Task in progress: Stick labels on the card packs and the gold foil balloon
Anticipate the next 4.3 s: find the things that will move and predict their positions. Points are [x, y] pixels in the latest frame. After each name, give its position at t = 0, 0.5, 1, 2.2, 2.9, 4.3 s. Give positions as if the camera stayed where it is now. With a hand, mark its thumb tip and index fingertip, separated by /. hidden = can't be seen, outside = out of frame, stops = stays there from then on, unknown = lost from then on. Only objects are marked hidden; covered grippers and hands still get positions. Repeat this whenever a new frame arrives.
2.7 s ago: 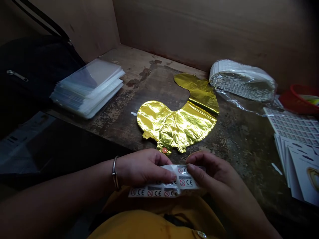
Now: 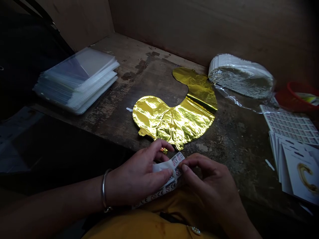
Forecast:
sheet of CE labels: [162, 181] [164, 170] [165, 176] [160, 182] [161, 172] [157, 164]
small clear CE label: hidden hidden hidden [178, 164] [192, 132] [161, 139]
left hand: [173, 171]/[174, 153] [171, 171]/[177, 154] [171, 169]/[181, 151] [175, 162]/[179, 168] [155, 178]/[164, 160] [148, 160]/[146, 161]
right hand: [182, 168]/[180, 172] [178, 172]/[173, 174] [181, 168]/[179, 173] [181, 167]/[181, 165] [189, 135]/[191, 137] [162, 136]/[166, 142]

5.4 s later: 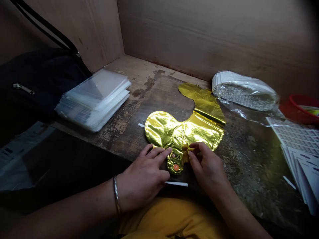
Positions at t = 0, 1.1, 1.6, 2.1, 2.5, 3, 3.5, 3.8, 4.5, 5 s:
sheet of CE labels: [173, 184] [177, 188] [180, 184] [182, 178] [184, 173] [187, 186] [192, 186] [182, 198] [179, 200] [179, 200]
left hand: [166, 184]/[164, 184] [169, 185]/[168, 182] [174, 181]/[168, 179] [173, 172]/[170, 170] [183, 172]/[172, 173] [194, 180]/[190, 181] [192, 183]/[190, 174] [197, 188]/[192, 193] [197, 185]/[194, 198] [196, 187]/[197, 197]
right hand: [189, 153]/[188, 149] [192, 143]/[193, 152] [192, 151]/[182, 144] [228, 70]/[229, 69] [207, 165]/[197, 149] [200, 179]/[195, 173] [200, 177]/[198, 178] [199, 181]/[198, 180] [203, 185]/[197, 181] [204, 186]/[199, 184]

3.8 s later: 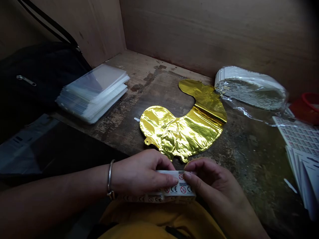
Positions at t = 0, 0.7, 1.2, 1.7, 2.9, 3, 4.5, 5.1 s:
left hand: [181, 181]/[177, 186] [181, 178]/[179, 190] [181, 180]/[182, 190] [180, 178]/[176, 191] [179, 175]/[175, 187] [179, 175]/[177, 186] [178, 184]/[175, 192] [180, 183]/[175, 191]
right hand: [184, 174]/[185, 174] [189, 179]/[182, 174] [190, 180]/[184, 177] [186, 181]/[178, 171] [190, 183]/[183, 180] [192, 181]/[188, 176] [183, 182]/[178, 185] [184, 183]/[179, 180]

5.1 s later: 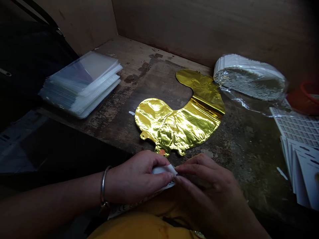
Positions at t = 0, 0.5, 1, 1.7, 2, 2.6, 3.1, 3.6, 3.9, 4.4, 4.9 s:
gold foil letter balloon: [185, 123] [185, 123] [185, 123] [185, 123] [185, 123] [185, 123] [185, 123] [182, 121] stops
sheet of CE labels: [161, 181] [164, 179] [162, 180] [162, 180] [163, 175] [152, 184] [163, 180] [154, 174] [151, 173] [154, 167] [155, 167]
small clear CE label: hidden hidden hidden hidden hidden hidden [175, 170] [167, 141] [163, 141] [162, 141] [163, 143]
left hand: [177, 177]/[172, 185] [176, 178]/[171, 187] [177, 177]/[171, 183] [177, 176]/[170, 181] [167, 171]/[176, 159] [175, 165]/[176, 173] [172, 171]/[177, 176] [152, 166]/[151, 170] [152, 166]/[151, 166] [151, 164]/[148, 168] [152, 165]/[149, 168]
right hand: [181, 177]/[176, 174] [180, 175]/[175, 182] [180, 174]/[176, 175] [179, 171]/[178, 177] [180, 165]/[181, 171] [187, 175]/[180, 170] [180, 168]/[180, 176] [170, 138]/[172, 143] [165, 138]/[168, 144] [163, 139]/[166, 146] [165, 141]/[168, 149]

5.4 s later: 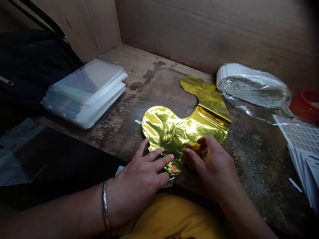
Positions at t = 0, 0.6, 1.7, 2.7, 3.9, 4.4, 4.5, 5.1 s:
gold foil letter balloon: [191, 131] [193, 131] [194, 128] [187, 128] [198, 135] stops
sheet of CE labels: [167, 183] [162, 195] [179, 184] hidden [183, 188] [198, 192] [199, 191] [205, 193]
left hand: [167, 183]/[167, 181] [160, 196]/[155, 198] [178, 187]/[172, 183] unknown
right hand: [183, 151]/[191, 147] [180, 175]/[172, 166] [185, 165]/[180, 145] [198, 107]/[200, 101] [222, 190]/[216, 187] [237, 195]/[240, 184] [234, 200]/[235, 185] [236, 193]/[234, 192]

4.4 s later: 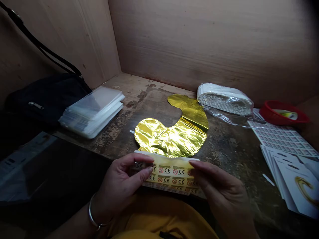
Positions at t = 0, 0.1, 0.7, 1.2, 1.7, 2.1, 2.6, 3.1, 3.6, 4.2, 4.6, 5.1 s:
sheet of CE labels: [167, 173] [168, 174] [173, 175] [168, 177] [165, 174] [167, 174] [169, 188] [164, 188] [159, 188] [144, 195] [153, 186] [150, 182]
small clear CE label: hidden hidden hidden hidden hidden hidden hidden hidden hidden hidden [169, 152] [160, 155]
left hand: [152, 169]/[152, 161] [153, 166]/[153, 158] [150, 167]/[152, 166] [152, 167]/[148, 163] [146, 161]/[143, 167] [156, 165]/[156, 147] [171, 179]/[169, 179] [165, 180]/[165, 182] [167, 182]/[167, 183] [161, 191]/[163, 184] [152, 177]/[148, 182] [147, 174]/[145, 179]
right hand: [193, 174]/[191, 164] [191, 178]/[190, 166] [193, 173]/[193, 173] [193, 170]/[194, 174] [191, 169]/[190, 172] [182, 170]/[181, 172] [178, 177]/[178, 182] [178, 176]/[174, 168] [173, 176]/[169, 177] [178, 179]/[174, 180] [171, 150]/[173, 154] [162, 151]/[165, 156]

